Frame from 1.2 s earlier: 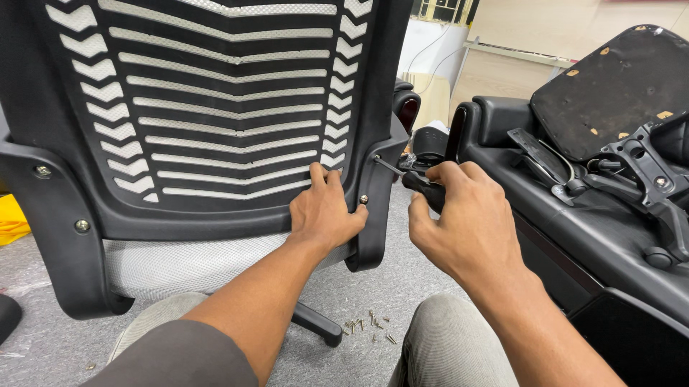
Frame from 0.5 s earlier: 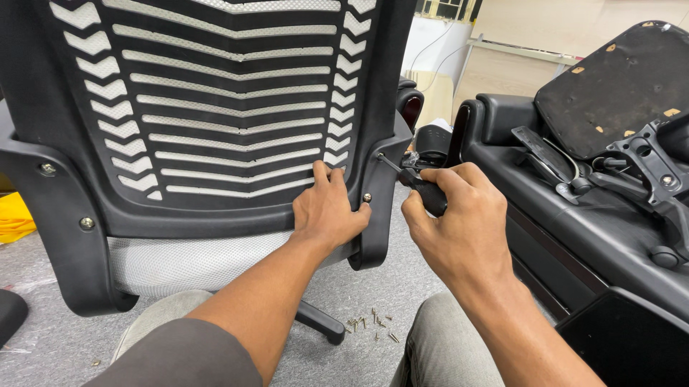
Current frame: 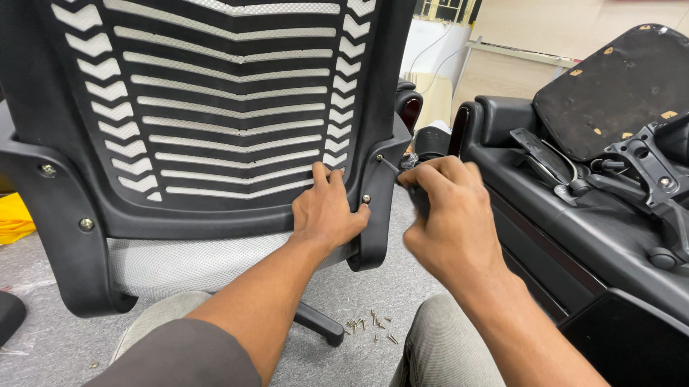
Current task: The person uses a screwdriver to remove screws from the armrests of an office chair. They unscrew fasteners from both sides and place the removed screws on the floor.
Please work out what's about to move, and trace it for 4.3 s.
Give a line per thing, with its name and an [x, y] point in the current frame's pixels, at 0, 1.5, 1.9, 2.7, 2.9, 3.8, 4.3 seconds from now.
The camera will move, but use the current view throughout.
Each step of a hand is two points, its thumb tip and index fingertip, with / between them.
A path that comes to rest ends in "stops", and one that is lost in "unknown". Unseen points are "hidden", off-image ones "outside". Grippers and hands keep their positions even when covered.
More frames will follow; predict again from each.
black-handled screwdriver: [416, 190] [417, 188] [411, 186] [403, 183] [408, 188] [416, 187] [426, 212]
right hand: [422, 205]/[403, 177] [418, 203]/[416, 190] [424, 212]/[419, 171] [410, 194]/[418, 184] [412, 214]/[406, 194] [443, 224]/[421, 194] [430, 235]/[437, 210]

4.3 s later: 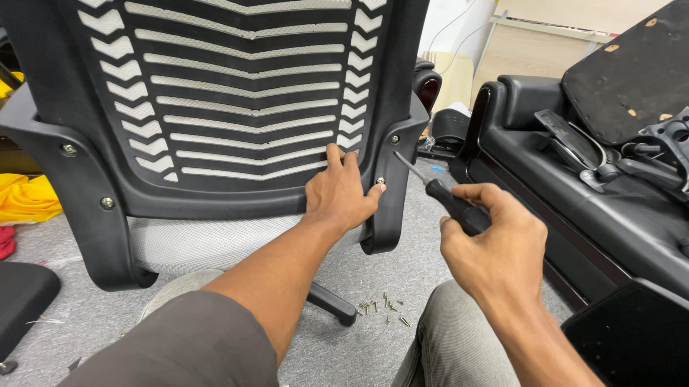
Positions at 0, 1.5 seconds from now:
black-handled screwdriver: [446, 197] [406, 205]
right hand: [449, 221]/[457, 194] [407, 212]/[418, 231]

